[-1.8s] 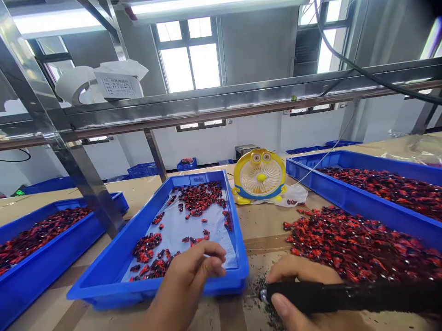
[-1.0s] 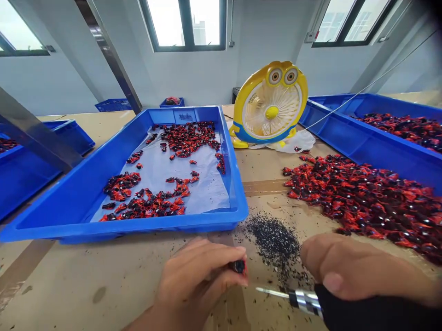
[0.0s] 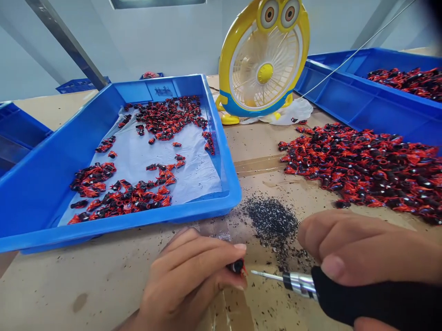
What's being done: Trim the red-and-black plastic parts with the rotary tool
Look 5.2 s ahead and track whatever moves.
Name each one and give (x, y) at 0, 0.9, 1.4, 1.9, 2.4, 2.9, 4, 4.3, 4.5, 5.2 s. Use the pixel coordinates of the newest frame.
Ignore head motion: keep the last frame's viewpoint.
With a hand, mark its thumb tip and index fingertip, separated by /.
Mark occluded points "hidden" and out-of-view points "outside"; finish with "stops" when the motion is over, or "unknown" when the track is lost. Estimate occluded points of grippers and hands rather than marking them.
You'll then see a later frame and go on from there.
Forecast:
black rotary tool: (379, 310) (350, 303) (353, 302) (355, 302) (354, 301) (349, 302) (347, 300) (344, 300) (344, 296) (344, 294)
red-and-black plastic part: (237, 267) (244, 273) (243, 271) (243, 268) stops
left hand: (243, 275)/(247, 253) (244, 278)/(249, 256) (242, 278)/(250, 255) (245, 277)/(248, 253) (240, 273)/(246, 253) (243, 274)/(247, 251) (249, 273)/(249, 252) (251, 271)/(247, 254) stops

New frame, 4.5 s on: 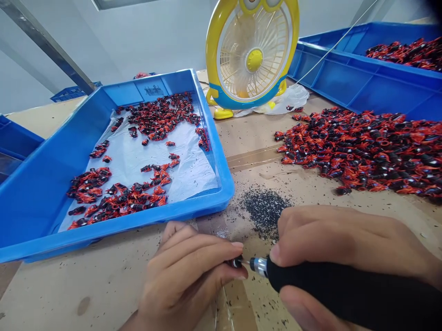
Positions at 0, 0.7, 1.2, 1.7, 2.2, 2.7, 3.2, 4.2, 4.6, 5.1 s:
black rotary tool: (338, 288) (337, 286) (335, 289) (335, 291) (332, 293) (354, 273) (364, 277) (357, 269) (359, 273) (349, 278)
red-and-black plastic part: (235, 262) (237, 262) (235, 260) (237, 265) (236, 260) (233, 259) (233, 263) (225, 259) (229, 254) (233, 259)
left hand: (244, 263)/(241, 249) (244, 265)/(242, 249) (245, 265)/(241, 249) (244, 266)/(241, 254) (245, 263)/(241, 248) (247, 263)/(237, 248) (247, 266)/(237, 259) (226, 250)/(226, 258) (240, 255)/(232, 249) (243, 261)/(242, 248)
right hand: (269, 307)/(278, 271) (274, 291)/(281, 271) (274, 289)/(284, 273) (272, 297)/(282, 279) (263, 300)/(272, 277) unknown

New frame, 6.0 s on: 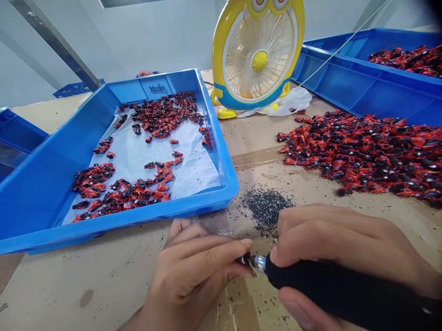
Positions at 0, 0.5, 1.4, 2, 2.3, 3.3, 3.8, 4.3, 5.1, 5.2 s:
red-and-black plastic part: (244, 258) (244, 259) (243, 257) (239, 253) (238, 252) (233, 250) (235, 252) (239, 257) stops
left hand: (244, 259)/(250, 247) (246, 262)/(248, 250) (244, 257)/(248, 249) (241, 252)/(244, 243) (242, 252)/(245, 242) (242, 254)/(241, 241) (241, 253)/(242, 244) (247, 259)/(246, 248) stops

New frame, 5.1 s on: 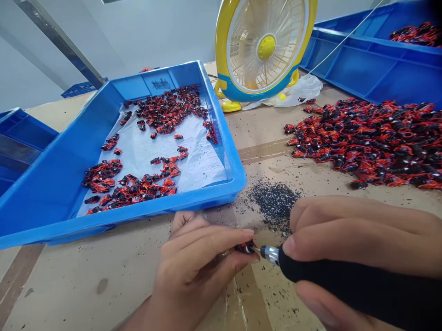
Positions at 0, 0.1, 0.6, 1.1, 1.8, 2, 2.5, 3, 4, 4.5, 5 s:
black rotary tool: (345, 281) (345, 282) (341, 277) (341, 279) (363, 263) (365, 268) (360, 275) (348, 278) (345, 272) (372, 274) (380, 268)
left hand: (253, 248)/(254, 237) (254, 249)/(255, 237) (257, 251)/(256, 240) (257, 251)/(254, 240) (248, 251)/(246, 237) (249, 254)/(247, 238) (247, 247)/(248, 237) (246, 248)/(249, 234) (245, 243)/(249, 235) (246, 241)/(245, 233) (247, 246)/(236, 239)
right hand: (281, 283)/(284, 260) (281, 283)/(282, 261) (280, 285)/(288, 263) (287, 285)/(293, 266) (330, 274)/(332, 249) (317, 282)/(323, 255) (305, 280)/(314, 260) (283, 275)/(287, 253) (284, 272)/(290, 250) (340, 275)/(325, 254) (352, 279)/(331, 251)

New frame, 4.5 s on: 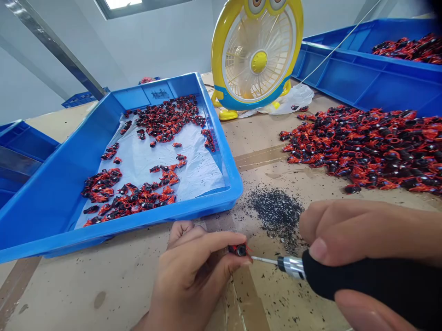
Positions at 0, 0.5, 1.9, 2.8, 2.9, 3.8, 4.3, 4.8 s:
black rotary tool: (358, 279) (365, 273) (436, 238) hidden hidden (376, 296) (370, 308) (367, 310)
red-and-black plastic part: (238, 249) (237, 252) (232, 284) (241, 254) (245, 258) (248, 266) (251, 269) (252, 269)
left hand: (244, 249)/(243, 241) (246, 254)/(234, 247) (223, 274)/(241, 263) (230, 250)/(247, 242) (234, 252)/(249, 244) (254, 278)/(253, 254) (253, 278)/(251, 256) (257, 279)/(256, 258)
right hand: (329, 281)/(317, 261) (340, 284)/(323, 257) (285, 234)/(285, 231) (336, 289)/(328, 262) (324, 290)/(327, 263) outside/(312, 296) (307, 311)/(315, 289) outside/(314, 312)

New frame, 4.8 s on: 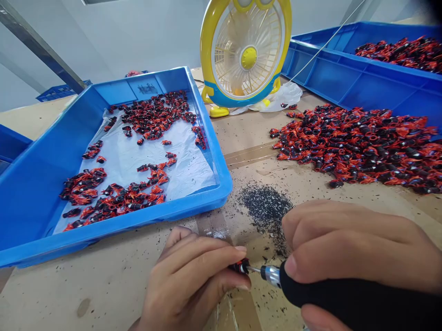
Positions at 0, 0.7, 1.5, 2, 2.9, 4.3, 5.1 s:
black rotary tool: (345, 298) (341, 301) (338, 294) (336, 300) (351, 281) (341, 296) (338, 292)
left hand: (246, 276)/(245, 255) (247, 275)/(245, 256) (243, 267)/(242, 253) (243, 266)/(242, 251) (235, 263)/(236, 249) (242, 273)/(239, 256) (245, 275)/(240, 258)
right hand: outside/(298, 304) outside/(295, 313) (277, 297)/(281, 283) (279, 298)/(288, 287) outside/(317, 294) outside/(286, 287) outside/(286, 300)

